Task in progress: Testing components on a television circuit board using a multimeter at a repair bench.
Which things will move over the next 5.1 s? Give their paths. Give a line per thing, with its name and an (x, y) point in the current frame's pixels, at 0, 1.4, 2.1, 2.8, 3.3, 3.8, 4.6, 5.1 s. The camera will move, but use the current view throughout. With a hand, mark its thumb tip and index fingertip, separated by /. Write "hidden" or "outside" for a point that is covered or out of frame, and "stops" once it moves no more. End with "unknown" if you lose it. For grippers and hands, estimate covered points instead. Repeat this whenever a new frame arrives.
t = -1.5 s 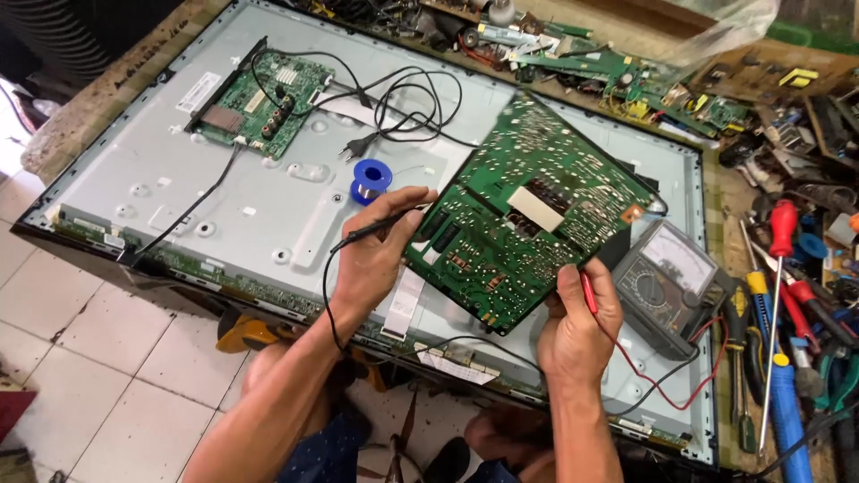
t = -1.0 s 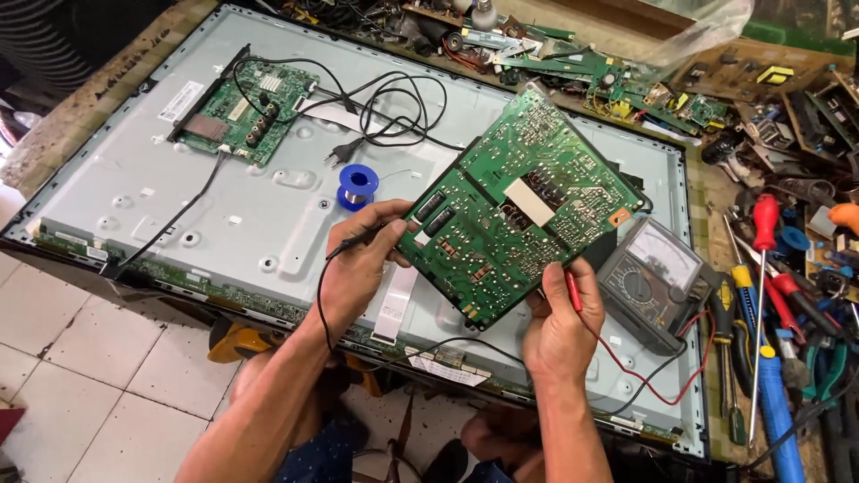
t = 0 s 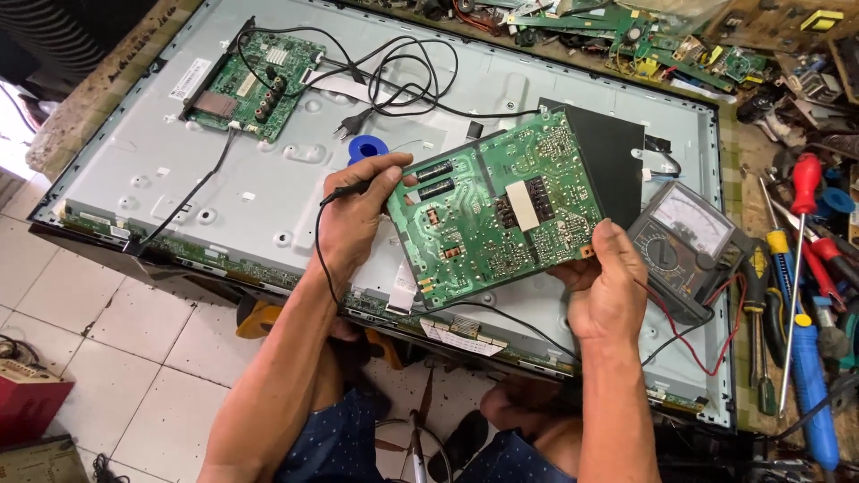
green power supply circuit board: (497, 208) (475, 203) stops
red multimeter probe: hidden (565, 272) (593, 257) (573, 278) (569, 296) (586, 297) stops
black multimeter probe: (357, 188) (364, 205) (413, 235) (455, 258) (463, 268) (462, 265) (468, 259) (466, 260)
left hand: (396, 169)/(404, 156) (388, 194)/(397, 167) (449, 228)/(449, 167) (494, 259)/(500, 251) (496, 265)/(503, 256) (493, 265)/(500, 251) (497, 259)/(507, 250) (497, 257)/(507, 248)
right hand: (612, 231)/(595, 235) (527, 271)/(545, 268) (544, 269)/(563, 246) (559, 270)/(545, 253) (554, 285)/(545, 267) (570, 283)/(565, 277) (557, 279)/(558, 270) (564, 276)/(563, 269)

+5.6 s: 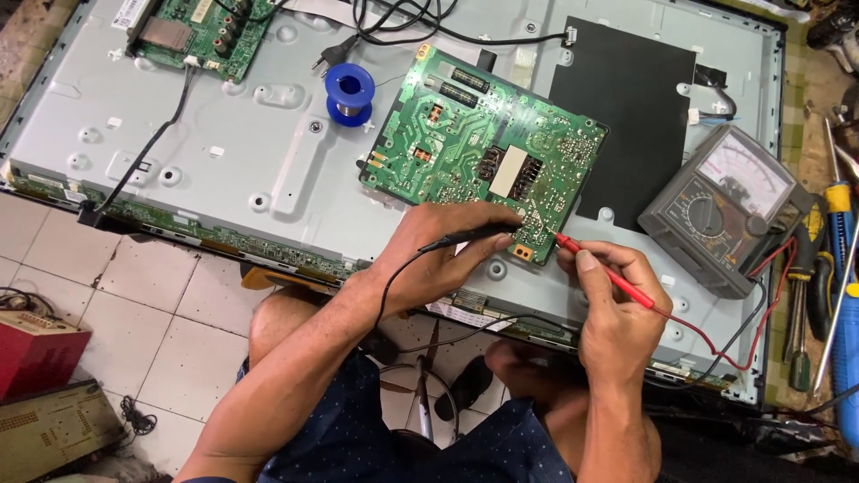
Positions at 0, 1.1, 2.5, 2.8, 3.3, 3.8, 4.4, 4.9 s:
red multimeter probe: (607, 272) (596, 271) (602, 235) (605, 239) (601, 236) stops
right hand: (581, 251)/(582, 242) (574, 254)/(571, 245) (555, 239)/(576, 219) (552, 238)/(573, 226) (554, 239)/(573, 226) (554, 239)/(570, 226) (548, 238)/(570, 217) (548, 240)/(572, 214)

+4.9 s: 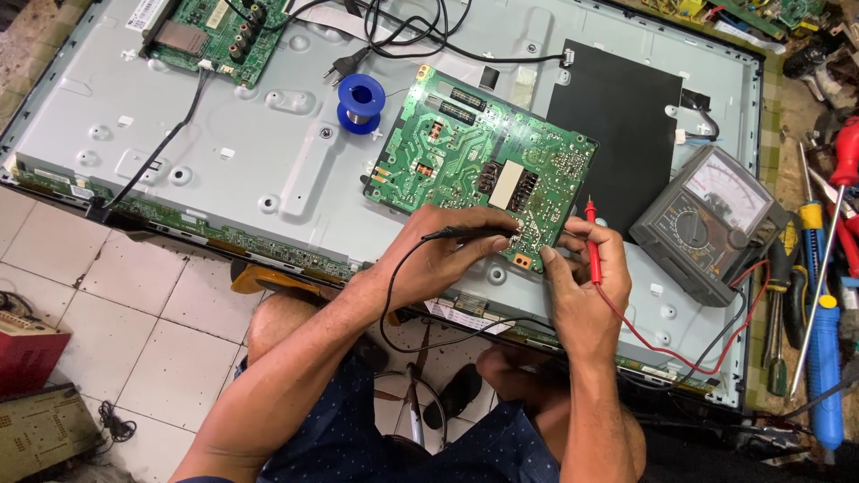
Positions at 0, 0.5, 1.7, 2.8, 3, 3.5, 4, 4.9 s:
red multimeter probe: (593, 244) (627, 258) (591, 278) (588, 279) stops
right hand: (547, 247)/(571, 223) (608, 243)/(612, 222) (576, 260)/(575, 253) (576, 262)/(568, 254) (574, 264)/(566, 256) stops

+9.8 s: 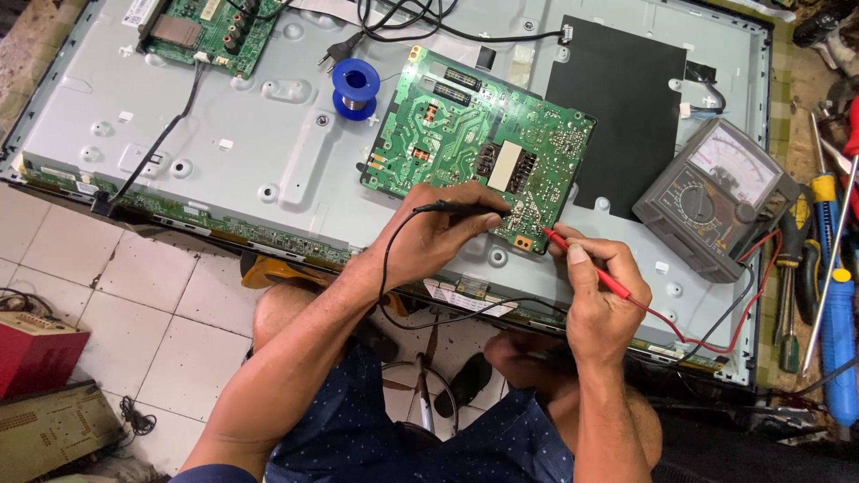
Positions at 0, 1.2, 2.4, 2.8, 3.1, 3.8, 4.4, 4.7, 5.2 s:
red multimeter probe: (588, 264) (570, 262) (544, 262) stops
black multimeter probe: (464, 208) (468, 207) (493, 183) stops
left hand: (497, 215)/(513, 212) (499, 211)/(514, 201) (524, 194)/(539, 193) (530, 201)/(544, 200) (531, 208)/(543, 206) (525, 195)/(540, 192) (526, 194)/(539, 192) (526, 194)/(539, 193) (530, 199)/(541, 199)
right hand: (573, 244)/(566, 242) (560, 244)/(555, 236) (531, 247)/(532, 239) stops

